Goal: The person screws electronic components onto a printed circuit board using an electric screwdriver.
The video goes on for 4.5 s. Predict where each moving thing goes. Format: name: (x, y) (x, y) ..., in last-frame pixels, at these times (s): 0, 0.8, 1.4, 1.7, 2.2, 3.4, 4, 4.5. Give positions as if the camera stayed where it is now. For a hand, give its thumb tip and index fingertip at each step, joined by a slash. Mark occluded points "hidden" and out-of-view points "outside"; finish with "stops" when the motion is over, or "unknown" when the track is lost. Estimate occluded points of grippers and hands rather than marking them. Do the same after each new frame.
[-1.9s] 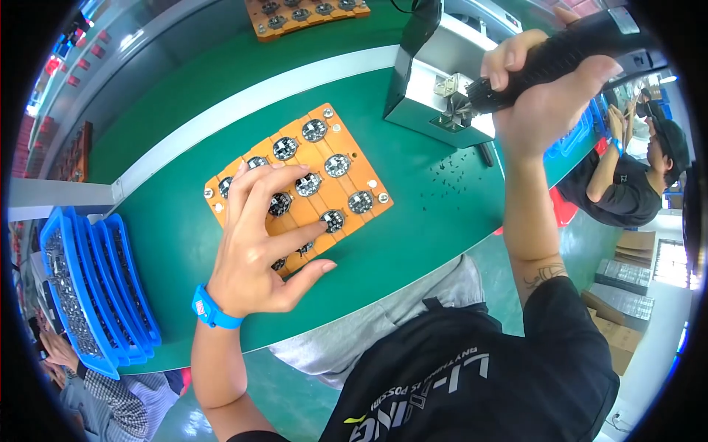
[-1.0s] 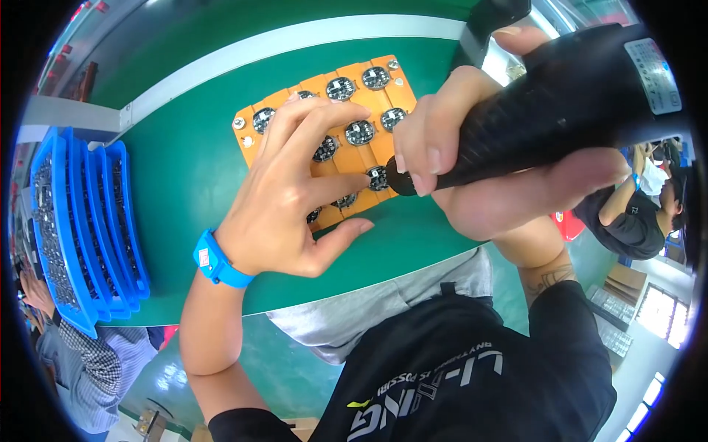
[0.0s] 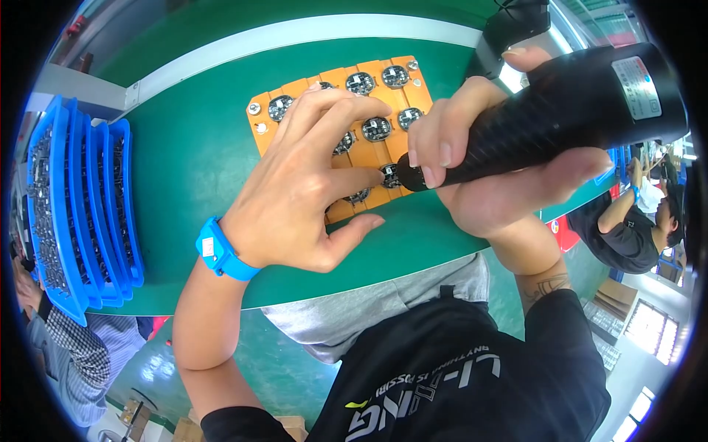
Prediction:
black electric screwdriver: (548, 117) (564, 117) (635, 128) (634, 112) (624, 100) (521, 144) (573, 119) (635, 142)
left hand: (359, 221)/(364, 184) (341, 204)/(344, 171) (342, 213)/(347, 200) (340, 211)/(340, 188) (310, 144)/(287, 36) (332, 175)/(316, 54) (314, 147)/(317, 72) (317, 424)/outside
right hand: (628, 177)/(495, 22) (587, 162)/(477, 36) (677, 166)/(654, 99) unknown

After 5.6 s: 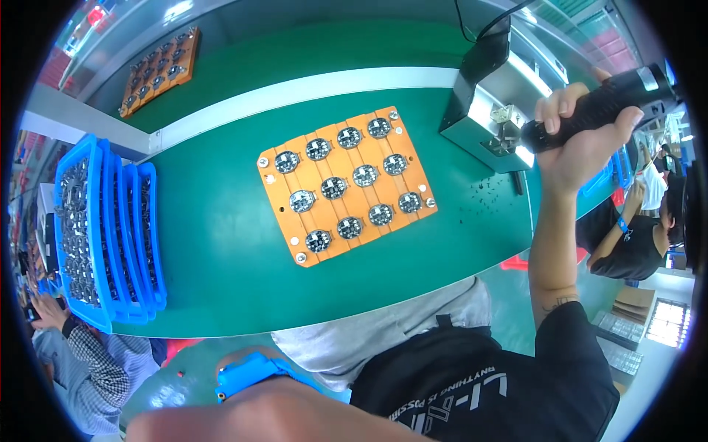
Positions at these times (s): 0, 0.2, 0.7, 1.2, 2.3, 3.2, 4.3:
black electric screwdriver: (597, 108) (609, 120) (605, 130) (571, 121) (495, 80) (609, 124) (523, 98)
left hand: (217, 397)/outside (215, 414)/outside (220, 441)/outside outside outside unknown
right hand: (641, 116)/(586, 66) (650, 126)/(597, 67) (640, 141)/(593, 87) (631, 156)/(550, 65) (494, 84)/(460, 64) (651, 153)/(606, 82) (583, 139)/(486, 54)

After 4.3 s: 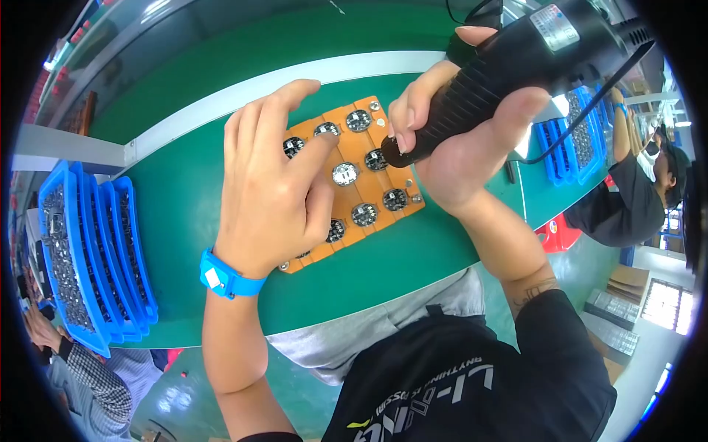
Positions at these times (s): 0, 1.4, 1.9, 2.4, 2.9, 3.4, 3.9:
black electric screwdriver: (503, 75) (537, 124) (537, 127) (512, 83) (495, 80) (463, 60) (610, 96)
left hand: (308, 174)/(319, 147) (367, 193)/(365, 177) (363, 189)/(362, 178) (303, 140)/(306, 127) (290, 132)/(287, 125) (275, 128)/(270, 114) (275, 177)/(279, 167)
right hand: (579, 124)/(455, 24) (631, 183)/(529, 33) (635, 194)/(528, 32) (578, 113)/(461, 21) (552, 110)/(442, 32) (471, 98)/(391, 39) (644, 110)/(648, 79)

